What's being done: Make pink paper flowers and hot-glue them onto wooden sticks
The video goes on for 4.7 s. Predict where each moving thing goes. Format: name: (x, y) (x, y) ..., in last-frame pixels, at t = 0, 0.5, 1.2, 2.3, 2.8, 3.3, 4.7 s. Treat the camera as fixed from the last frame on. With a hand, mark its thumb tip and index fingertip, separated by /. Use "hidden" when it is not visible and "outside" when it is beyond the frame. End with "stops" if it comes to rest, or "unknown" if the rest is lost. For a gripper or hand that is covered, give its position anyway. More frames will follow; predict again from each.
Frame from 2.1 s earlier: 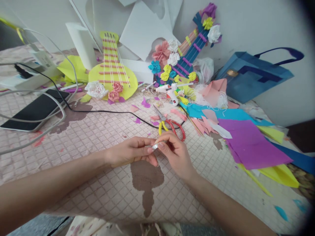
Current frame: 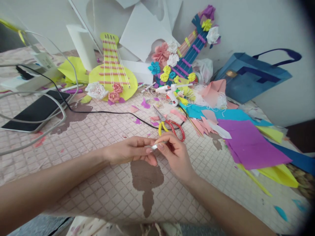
small white folded paper piece: (155, 147) (154, 147) (154, 147) (153, 140) (153, 144) (158, 143) (155, 144)
left hand: (156, 151)/(162, 153) (157, 150)/(163, 154) (156, 151)/(162, 153) (154, 140)/(159, 135) (155, 149)/(163, 134) (155, 147)/(155, 146) (154, 148)/(159, 148)
right hand: (158, 143)/(157, 147) (157, 144)/(157, 148) (158, 144)/(157, 147) (152, 149)/(157, 143) (157, 146)/(157, 131) (157, 145)/(156, 145) (155, 144)/(156, 146)

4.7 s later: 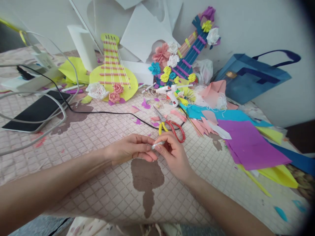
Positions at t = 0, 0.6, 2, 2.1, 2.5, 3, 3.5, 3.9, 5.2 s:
left hand: (154, 149)/(160, 148) (153, 152)/(161, 146) (154, 154)/(159, 151) stops

